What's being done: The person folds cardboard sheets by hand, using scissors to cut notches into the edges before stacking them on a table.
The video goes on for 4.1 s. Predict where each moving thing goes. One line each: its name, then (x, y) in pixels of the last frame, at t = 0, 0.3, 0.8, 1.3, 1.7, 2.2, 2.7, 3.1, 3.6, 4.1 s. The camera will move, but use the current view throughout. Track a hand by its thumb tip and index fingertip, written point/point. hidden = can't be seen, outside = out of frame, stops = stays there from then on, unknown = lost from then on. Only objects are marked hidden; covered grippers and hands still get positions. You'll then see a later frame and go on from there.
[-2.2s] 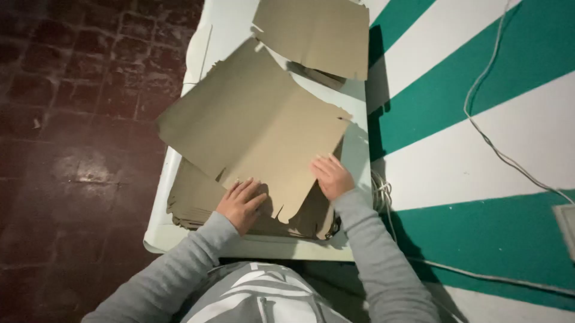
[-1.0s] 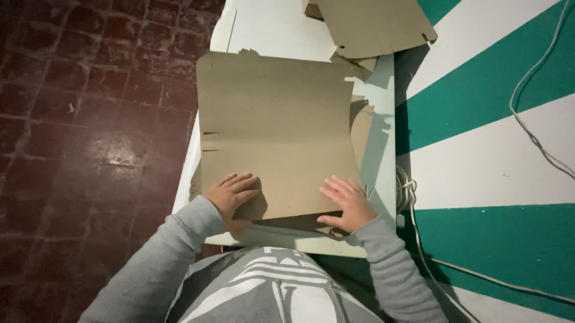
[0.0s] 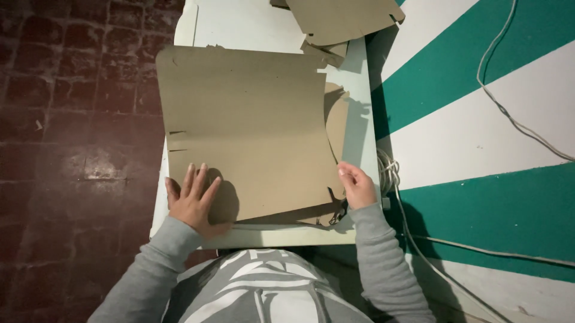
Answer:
brown notched cardboard sheet: (247, 136) (253, 132) (263, 134) (259, 132) (262, 123) (258, 126) (254, 127) (260, 128) (242, 125) (246, 125)
left hand: (227, 229)/(221, 176) (225, 224)/(215, 174) (231, 217)/(216, 178) (224, 200)/(225, 186) (229, 205)/(227, 191) (251, 182)/(236, 180) (237, 185)/(230, 163) (217, 185)/(220, 163) (249, 180)/(249, 164) (254, 177)/(248, 178)
right hand: (341, 172)/(340, 166) (338, 176)/(339, 169) (350, 177)/(353, 166) (350, 180)/(351, 169) (297, 200)/(291, 186) (268, 178)/(284, 178) (272, 176)/(280, 169) (314, 168)/(318, 166) (339, 168)/(326, 158) (332, 195)/(333, 174)

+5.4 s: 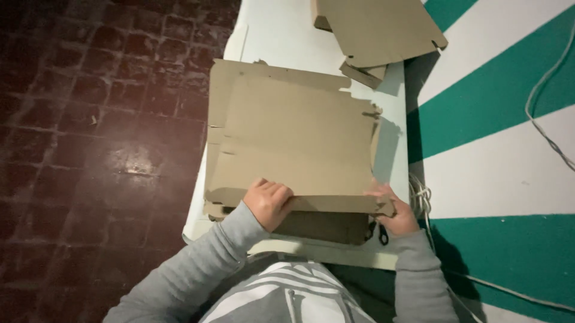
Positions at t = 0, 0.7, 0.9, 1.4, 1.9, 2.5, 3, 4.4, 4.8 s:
brown notched cardboard sheet: (298, 151) (307, 152) (309, 150) (311, 153) (311, 159) (302, 157) (306, 157) (297, 163) (298, 157)
left hand: (291, 200)/(285, 196) (246, 159)/(222, 142) (255, 150)/(226, 125) (274, 157)/(261, 127) (271, 177)/(258, 146) (295, 181)/(283, 139) (284, 174)/(271, 143) (271, 200)/(276, 173) (270, 186)/(278, 168)
right hand: (374, 217)/(370, 197) (387, 172)/(390, 152) (384, 154)/(385, 139) (376, 154)/(375, 139) (360, 153)/(366, 128) (296, 138)/(303, 128) (296, 139)/(302, 128) (292, 149)/(302, 135) (293, 140)/(298, 124)

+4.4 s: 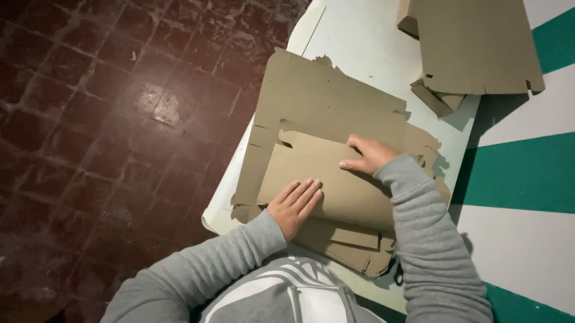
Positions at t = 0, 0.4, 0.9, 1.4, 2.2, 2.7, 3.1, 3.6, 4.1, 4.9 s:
brown notched cardboard sheet: (341, 182) (344, 176) (342, 175) (344, 177) (348, 182) (354, 180) (349, 180) (346, 181) (341, 172) (346, 173)
left hand: (304, 213)/(318, 189) (306, 198)/(320, 182) (310, 183)/(310, 156) (312, 187)/(309, 154) (312, 191)/(307, 156) (312, 197)/(305, 153) (308, 207)/(306, 153) (308, 204)/(307, 155) (288, 187)/(292, 153) (299, 232)/(312, 200)
right hand: (339, 165)/(354, 153) (344, 155)/(353, 139) (339, 155)/(351, 138) (341, 158)/(352, 142) (338, 158)/(352, 145) (302, 218)/(315, 192) (291, 233)/(319, 199) (331, 241)/(367, 216) (347, 232)/(389, 216) (346, 225)/(362, 208)

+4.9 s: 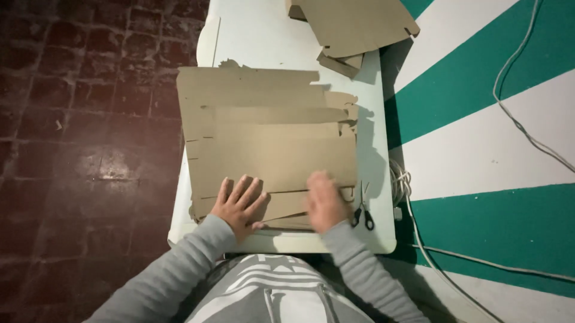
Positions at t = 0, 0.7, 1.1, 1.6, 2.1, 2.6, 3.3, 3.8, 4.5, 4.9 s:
brown notched cardboard sheet: (284, 154) (278, 148) (278, 153) (288, 154) (293, 153) (290, 158) (285, 151) (295, 149) (296, 157) (287, 153)
left hand: (263, 224)/(263, 190) (244, 222)/(229, 181) (240, 220)/(225, 184) (220, 198)/(193, 168) (221, 183)/(198, 148) (225, 191)/(209, 161) (224, 179)/(197, 140) (222, 175)/(209, 155) (232, 179)/(200, 144) (231, 180)/(204, 154)
right hand: (305, 200)/(311, 179) (311, 206)/(339, 179) (340, 189)/(361, 169) (369, 171)/(370, 166) (378, 167)/(377, 163) (349, 201)/(367, 174) (359, 165)/(359, 158) (355, 186)/(361, 176) (370, 187)/(371, 178) (353, 168)/(357, 168)

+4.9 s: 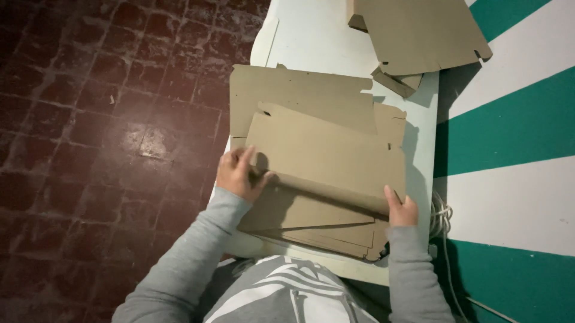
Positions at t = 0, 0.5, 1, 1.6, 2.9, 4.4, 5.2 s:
brown notched cardboard sheet: (327, 160) (331, 160) (335, 167) (336, 161) (335, 167) (338, 163) (325, 163)
left hand: (269, 175)/(248, 146) (292, 178)/(269, 134) (279, 173)/(268, 157) (275, 166)/(256, 147) (306, 180)/(299, 151) (306, 180)/(294, 147) (302, 183)/(292, 145)
right hand: (389, 188)/(392, 188) (399, 192)/(395, 189) (407, 192)/(403, 194) (396, 195)/(401, 194) (396, 196)/(395, 194) (337, 213)/(347, 195) (314, 227)/(341, 202)

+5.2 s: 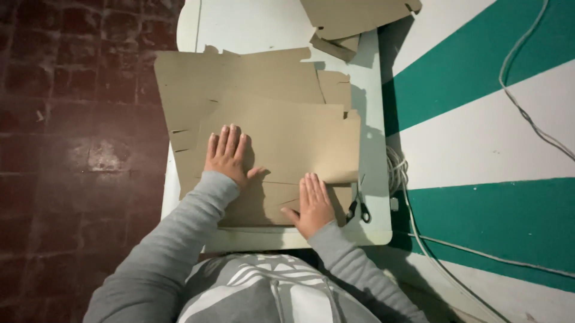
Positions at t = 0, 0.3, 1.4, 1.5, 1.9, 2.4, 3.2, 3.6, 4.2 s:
brown notched cardboard sheet: (280, 144) (280, 143) (283, 142) (282, 141) (280, 138) (282, 132) (290, 123) (247, 58) (264, 100)
left hand: (261, 169)/(243, 132) (264, 178)/(243, 132) (234, 172)/(230, 146) (224, 170)/(221, 144) (205, 167)/(205, 141) (246, 181)/(230, 138) (261, 147)/(263, 131) (221, 112)/(221, 111) (263, 175)/(256, 162)
right hand: (283, 209)/(304, 179) (306, 207)/(330, 181) (298, 208)/(322, 179) (305, 207)/(329, 180) (317, 203)/(346, 181) (352, 176)/(362, 166) (368, 164)/(357, 149) (305, 156)/(305, 137) (335, 114)/(341, 105)

